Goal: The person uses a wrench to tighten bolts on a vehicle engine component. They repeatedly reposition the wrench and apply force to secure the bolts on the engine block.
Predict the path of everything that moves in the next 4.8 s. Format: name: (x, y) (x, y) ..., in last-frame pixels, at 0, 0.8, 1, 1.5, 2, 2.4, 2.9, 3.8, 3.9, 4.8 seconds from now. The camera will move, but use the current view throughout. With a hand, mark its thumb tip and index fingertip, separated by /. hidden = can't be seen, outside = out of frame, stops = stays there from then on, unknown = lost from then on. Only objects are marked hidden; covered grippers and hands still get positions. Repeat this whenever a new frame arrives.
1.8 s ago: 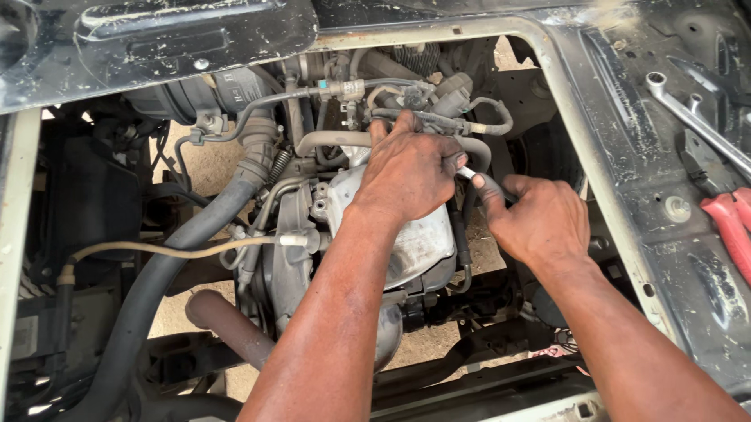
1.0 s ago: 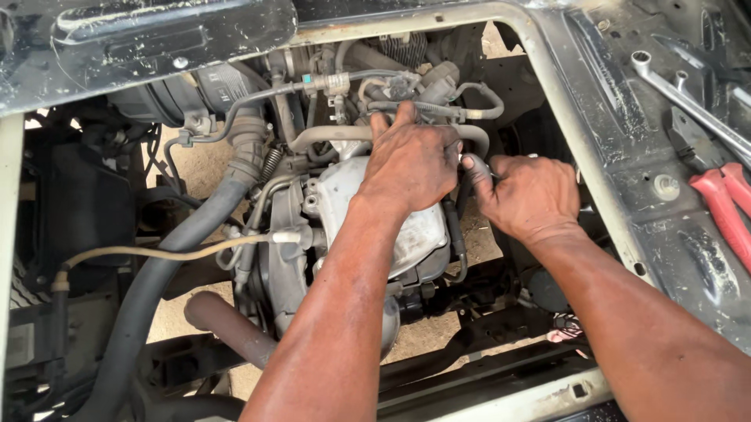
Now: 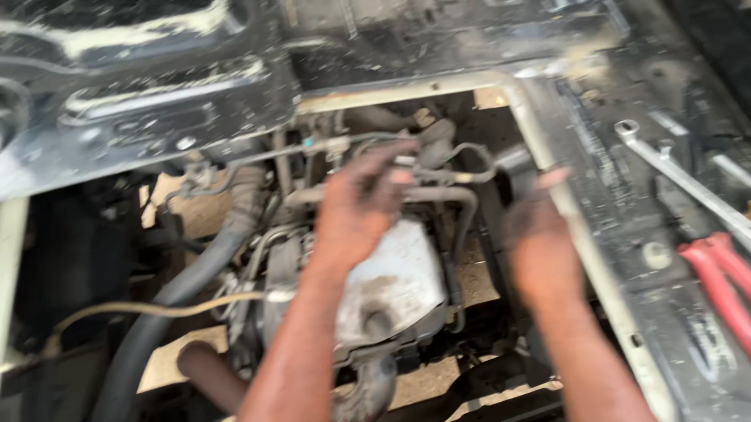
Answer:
silver ring wrench: (528, 171) (461, 180) (462, 180) (457, 183) (464, 183) (457, 182) (490, 160) (480, 193) (491, 219) (552, 298)
long steel socket: (401, 168) (405, 189) (407, 186) (411, 178) (380, 153) (322, 277) (474, 275) (469, 290) stops
left hand: (409, 179)/(412, 151) (398, 168)/(399, 150) (391, 166)/(391, 157) (390, 161)/(398, 157) (384, 148)/(387, 131) (341, 276)/(338, 238) (455, 297)/(479, 275) (459, 312)/(479, 299) (458, 311)/(477, 290) (455, 309)/(469, 285)
right hand: (516, 183)/(526, 182) (468, 176)/(478, 236) (472, 173)/(480, 235) (470, 173)/(477, 236) (468, 173)/(479, 222) (465, 169)/(478, 212) (506, 149)/(494, 210) (492, 183)/(487, 228) (499, 213)/(497, 244) (556, 289)/(534, 305)

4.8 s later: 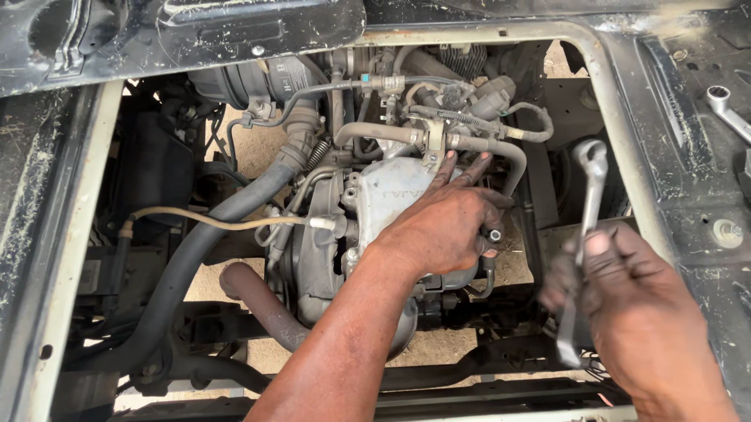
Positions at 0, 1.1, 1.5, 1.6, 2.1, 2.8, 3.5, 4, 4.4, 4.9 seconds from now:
silver ring wrench: (583, 246) (541, 291) (539, 283) (541, 283) (548, 263) (543, 239) (524, 240) (575, 197) (553, 220) (494, 194)
left hand: (479, 255)/(497, 235) (487, 257)/(499, 239) (488, 265)/(493, 242) (486, 262)/(493, 240) (498, 275)/(501, 258) (511, 244)/(504, 237) (479, 242)/(523, 208) (421, 140)/(422, 118) (270, 81)/(260, 78) (356, 105)/(338, 119)
right hand: (588, 237)/(563, 253) (527, 278)/(527, 293) (537, 280)/(533, 299) (542, 279)/(538, 300) (516, 276)/(531, 247) (519, 251)/(544, 242) (516, 243)/(515, 208) (549, 188)/(551, 229) (538, 214)/(541, 226) (464, 185)/(466, 194)

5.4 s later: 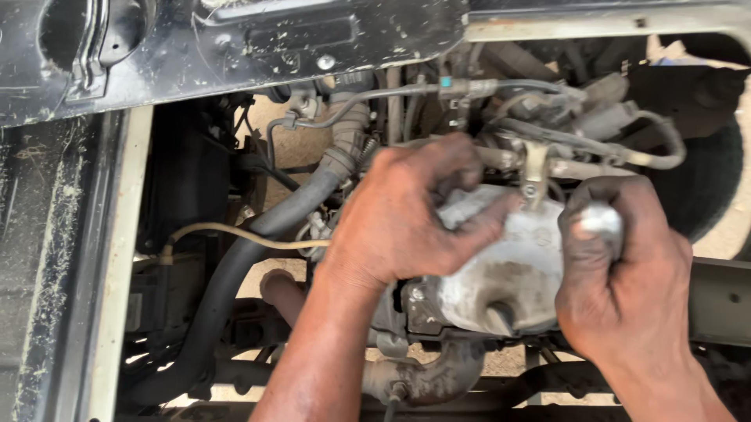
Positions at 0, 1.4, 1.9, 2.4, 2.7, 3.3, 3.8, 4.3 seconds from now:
silver ring wrench: (601, 229) hidden hidden hidden (700, 208) (609, 221) (608, 212) (622, 198)
left hand: (510, 202)/(477, 193) (477, 190)/(443, 193) (459, 157)/(420, 177) (467, 206)/(435, 195) (509, 223)/(465, 222) (508, 223)/(485, 202) (511, 227)/(493, 215) (503, 205)/(490, 197)

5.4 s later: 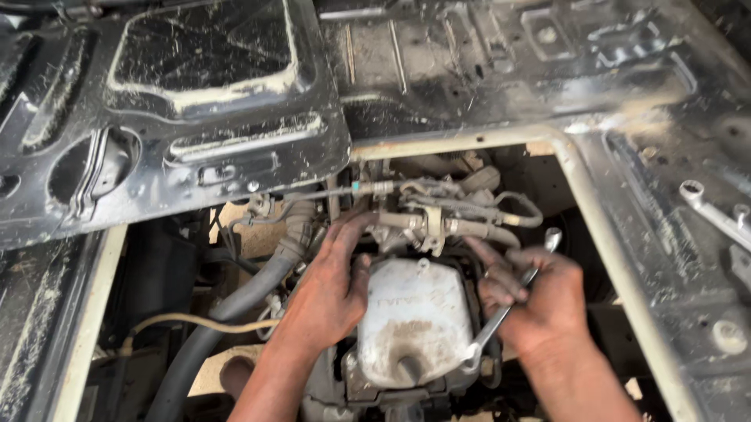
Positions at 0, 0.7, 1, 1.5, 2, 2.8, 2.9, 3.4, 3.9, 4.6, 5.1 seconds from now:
silver ring wrench: (512, 300) (524, 289) (530, 295) (492, 235) (490, 231) (471, 271) (470, 271) (487, 264) stops
gray hose with metal bracket: (434, 225) (433, 217) (428, 221) (428, 220) (431, 221) (429, 232) (424, 233) stops
left hand: (358, 262)/(369, 220) (405, 305)/(431, 234) (397, 305)/(425, 239) (393, 309)/(421, 227) (395, 301)/(413, 216) (364, 270)/(370, 210) (366, 269)/(365, 209) (391, 282)/(369, 206) (406, 323)/(386, 211) (384, 317)/(364, 223) (334, 252)/(334, 205)
right hand: (514, 255)/(500, 251) (527, 244)/(516, 243) (557, 232)/(532, 247) (506, 223)/(477, 263) (494, 223)/(471, 262) (419, 311)/(480, 250) (418, 319)/(483, 252) (438, 262)/(501, 251) (439, 257)/(499, 253) stops

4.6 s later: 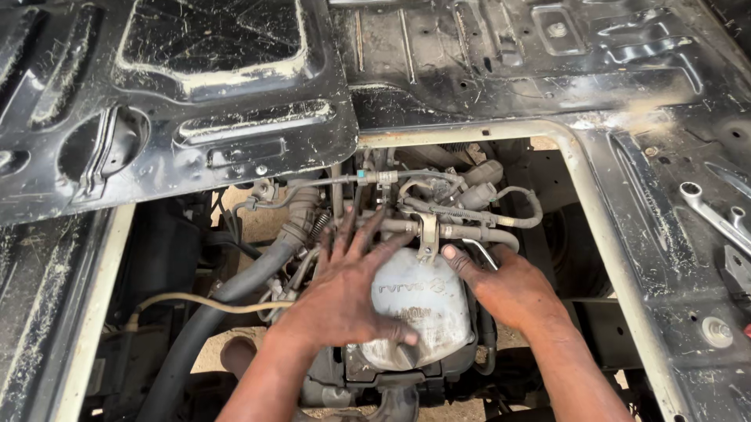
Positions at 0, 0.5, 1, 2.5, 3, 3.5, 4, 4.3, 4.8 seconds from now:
silver ring wrench: (490, 260) (491, 262) hidden (457, 230) (392, 331) outside (415, 372) (406, 387) (419, 383)
long steel socket: hidden hidden hidden (348, 329) (350, 334) (352, 331) (352, 333) (353, 339) (355, 348)
left hand: (391, 304)/(376, 213) (346, 239)/(348, 195) outside (355, 339)/(367, 326) (349, 352)/(357, 325) (349, 353)/(357, 325) (351, 359)/(365, 333) (365, 325)/(374, 304) (369, 326)/(374, 329)
right hand: (446, 251)/(504, 252) (446, 253)/(502, 253) (449, 245)/(501, 246) (468, 238)/(471, 256) (390, 337)/(408, 347) (371, 366)/(372, 368) (427, 404)/(442, 382) (410, 415)/(429, 393) (426, 406)/(459, 414)

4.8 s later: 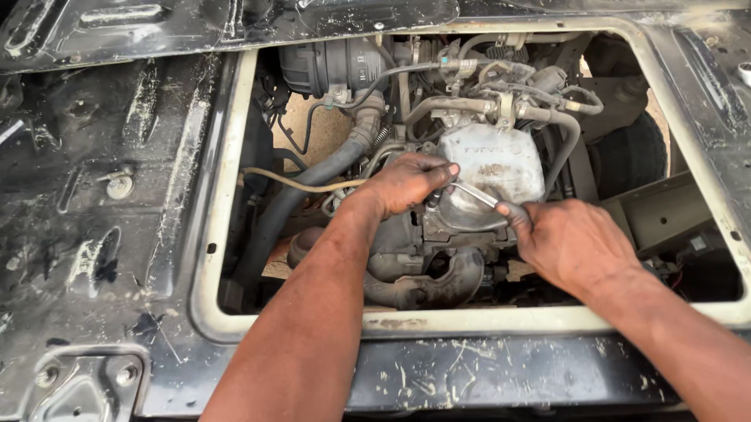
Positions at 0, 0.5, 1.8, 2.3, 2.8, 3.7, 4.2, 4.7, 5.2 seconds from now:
silver ring wrench: (499, 206) (504, 161) (385, 204) (528, 204) (547, 165) (594, 141) (587, 144) (578, 158) (542, 166)
long steel socket: (437, 197) (432, 195) (446, 181) (442, 184) (440, 145) hidden hidden hidden hidden
left hand: (455, 168)/(449, 187) (453, 169)/(450, 175) (449, 201)/(454, 182) (450, 202)/(442, 183) (467, 167)/(460, 151) (509, 137)/(525, 125) (507, 139)/(523, 131) (512, 139)/(525, 109) (505, 143)/(528, 122)
right hand: (509, 214)/(529, 232) (520, 125)/(537, 134) (327, 295)/(328, 267) (572, 221)/(584, 189) (569, 178)/(598, 185) (607, 150)/(617, 175) (598, 153)/(608, 180) (589, 168)/(594, 173) (550, 218)/(555, 176)

